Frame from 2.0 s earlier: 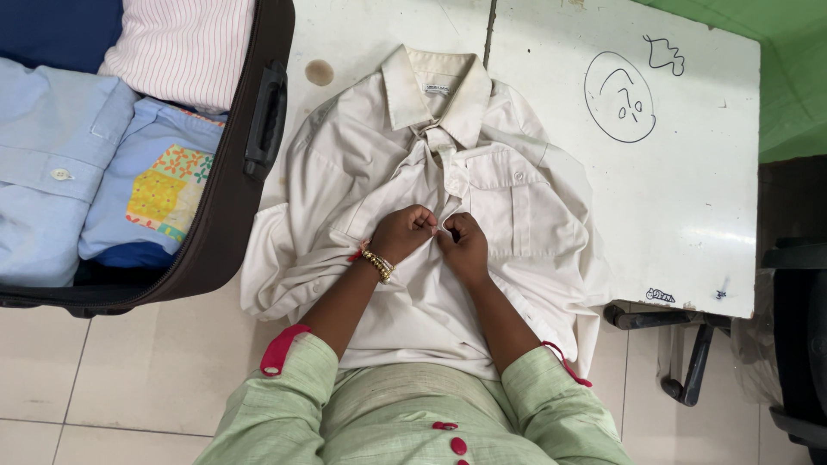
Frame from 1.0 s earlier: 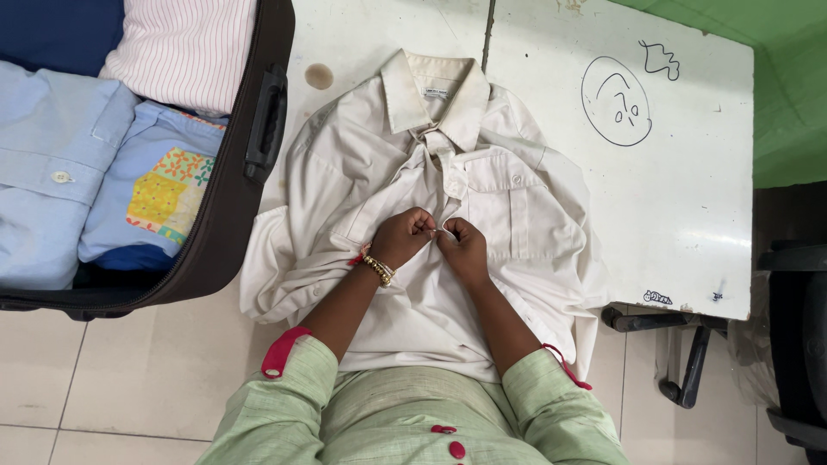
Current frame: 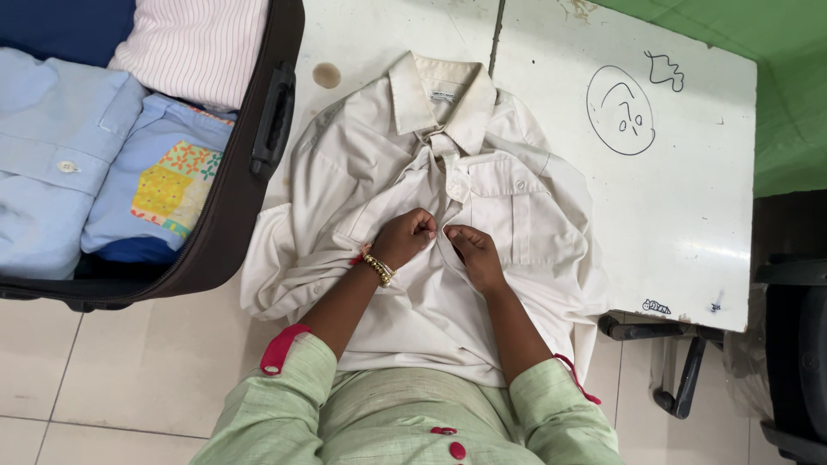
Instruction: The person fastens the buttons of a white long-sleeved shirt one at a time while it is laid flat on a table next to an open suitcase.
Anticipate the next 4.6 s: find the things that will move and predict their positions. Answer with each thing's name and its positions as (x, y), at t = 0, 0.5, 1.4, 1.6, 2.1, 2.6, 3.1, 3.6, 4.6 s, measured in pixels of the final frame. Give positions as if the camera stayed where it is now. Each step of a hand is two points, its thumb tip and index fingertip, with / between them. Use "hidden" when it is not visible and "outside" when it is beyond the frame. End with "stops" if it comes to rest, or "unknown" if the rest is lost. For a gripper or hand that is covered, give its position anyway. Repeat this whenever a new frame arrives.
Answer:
right hand: (453, 233)/(444, 232) (438, 244)/(439, 242) (433, 243)/(442, 242) (434, 243)/(442, 242) (442, 239)/(445, 242) (438, 240)/(445, 243) (437, 240)/(444, 240) (444, 237)/(444, 238) (446, 238)/(444, 241)

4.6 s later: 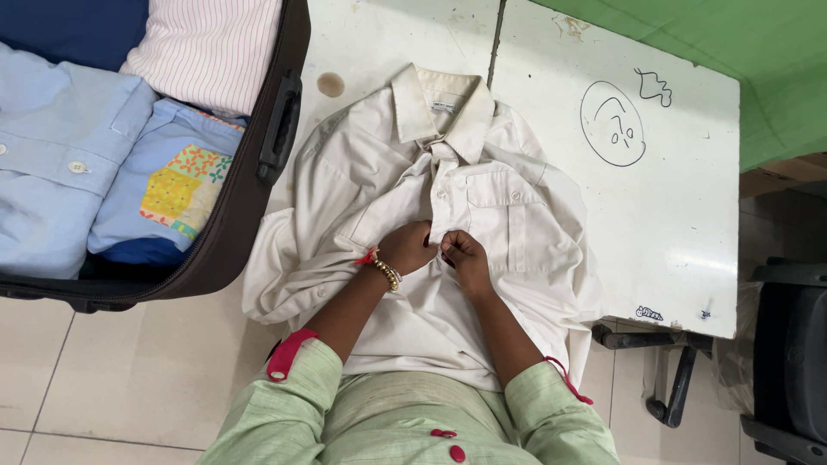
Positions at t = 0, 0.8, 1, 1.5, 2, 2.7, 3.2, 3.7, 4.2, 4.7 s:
white long-sleeved shirt: (433, 222) (433, 222) (433, 223) (433, 223) (447, 231) (435, 219) (436, 218) (439, 216) (434, 215) (434, 222)
left hand: (434, 247)/(428, 239) (441, 245)/(423, 239) (439, 245)/(423, 239) (436, 237)/(426, 239) (491, 145)/(481, 153) (416, 228)/(414, 223) (400, 228)/(398, 221) (442, 260)/(442, 260) (398, 238)/(404, 229) (397, 232)/(398, 229)
right hand: (444, 243)/(443, 247) (444, 241)/(441, 242) (444, 241)/(440, 243) (446, 275)/(451, 263) (515, 238)/(522, 235) (445, 239)/(453, 232) (448, 239)/(456, 232) (468, 231)/(467, 231) (464, 234)/(462, 236) (456, 249)/(457, 244)

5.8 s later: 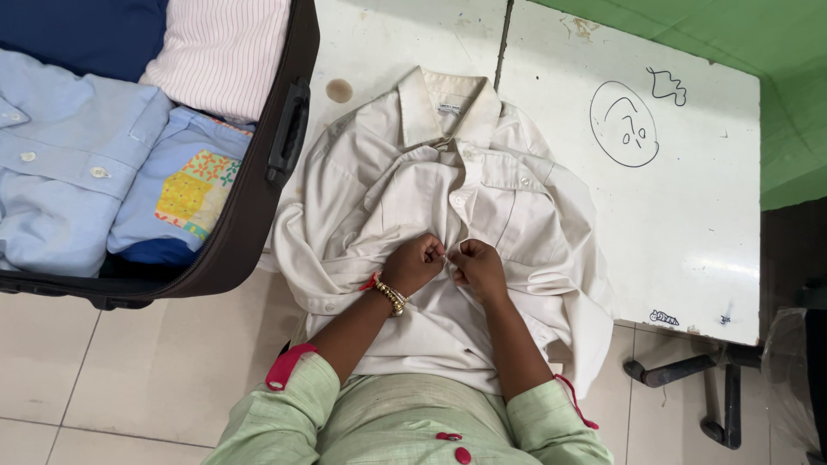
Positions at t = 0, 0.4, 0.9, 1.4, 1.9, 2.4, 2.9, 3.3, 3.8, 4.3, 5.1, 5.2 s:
left hand: (443, 263)/(441, 257) (441, 264)/(438, 257) (438, 256)/(437, 249) (438, 265)/(441, 259) (436, 254)/(440, 239) (436, 254)/(432, 238) (437, 252)/(433, 240) (435, 253)/(438, 240) (447, 257)/(445, 239) (440, 249)/(430, 245) (443, 253)/(437, 240) (443, 253)/(438, 241)

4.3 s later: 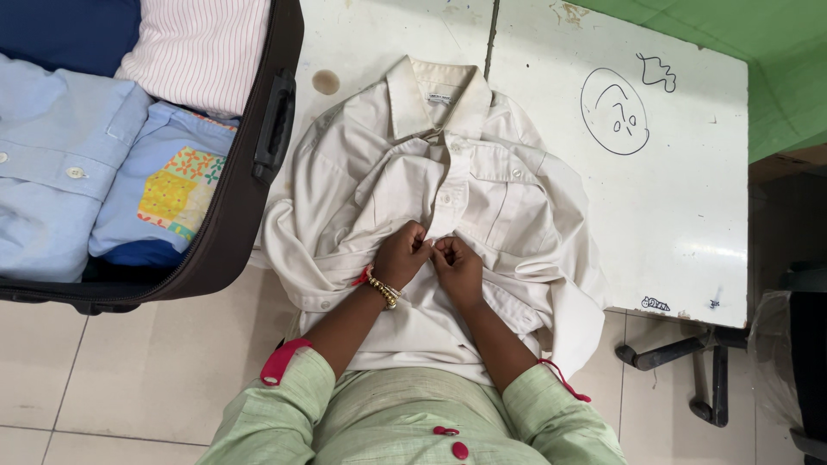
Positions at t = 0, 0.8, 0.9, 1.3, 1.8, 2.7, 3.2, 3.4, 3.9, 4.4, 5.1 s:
left hand: (433, 243)/(423, 239) (436, 247)/(430, 234) (436, 247)/(430, 235) (438, 247)/(427, 235) (431, 249)/(423, 238) (435, 245)/(424, 235) (439, 250)/(426, 235) (436, 252)/(425, 236) (432, 251)/(423, 242) (430, 249)/(422, 239) (450, 217)/(453, 198)
right hand: (432, 250)/(436, 249) (442, 250)/(442, 252) (443, 249)/(443, 252) (444, 246)/(442, 250) (441, 246)/(437, 250) (433, 251)/(433, 249) (440, 254)/(433, 248) (446, 252)/(442, 241) (443, 250)/(441, 243) (431, 258)/(440, 242) (472, 275)/(484, 269)

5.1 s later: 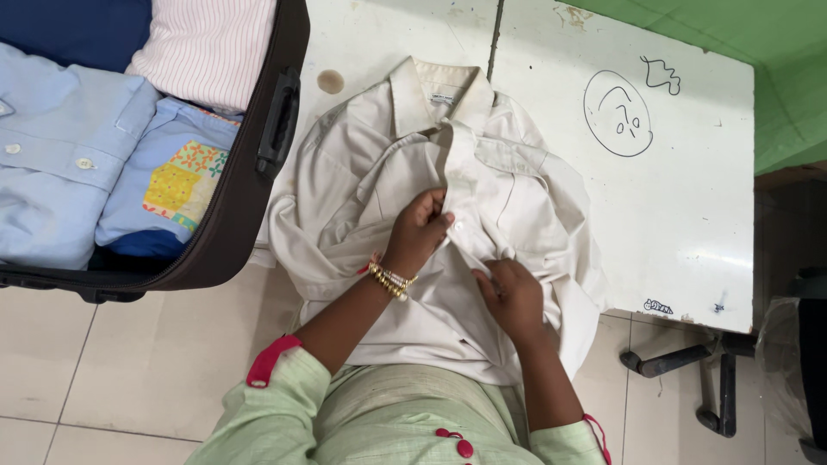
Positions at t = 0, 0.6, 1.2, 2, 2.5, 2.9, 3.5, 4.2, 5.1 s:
left hand: (453, 216)/(457, 198) (478, 150)/(481, 125) (399, 235)/(406, 231) (445, 182)/(442, 182) (441, 250)/(437, 245) (432, 234)/(430, 230) (439, 245)/(441, 225) (437, 240)/(437, 223) (437, 238)/(437, 223)
right hand: (475, 274)/(487, 268) (481, 239)/(485, 231) (461, 232)/(464, 224) (512, 191)/(510, 182) (445, 237)/(444, 237) (441, 240)/(444, 237) (453, 233)/(454, 229) (446, 237)/(442, 231) (446, 237)/(446, 229)

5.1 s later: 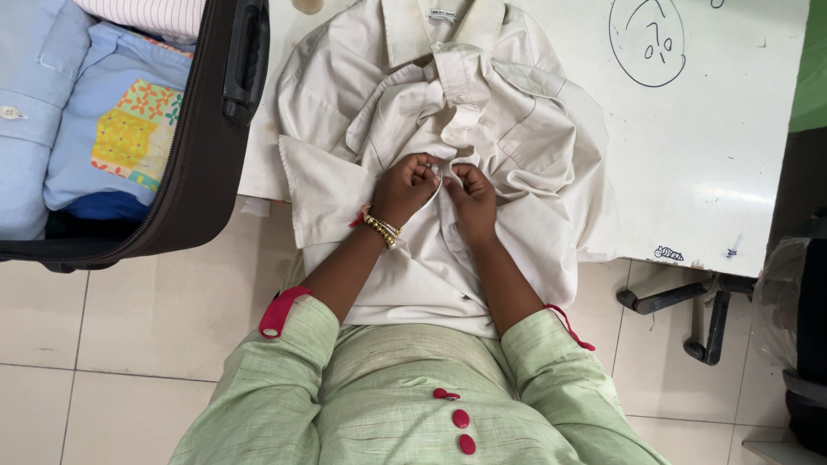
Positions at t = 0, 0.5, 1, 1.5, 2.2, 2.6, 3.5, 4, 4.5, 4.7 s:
right hand: (447, 179)/(447, 170) (445, 182)/(444, 173) (444, 181)/(443, 173) (448, 180)/(447, 176) (444, 189)/(452, 183) (444, 189)/(454, 186) (446, 188)/(446, 181) stops

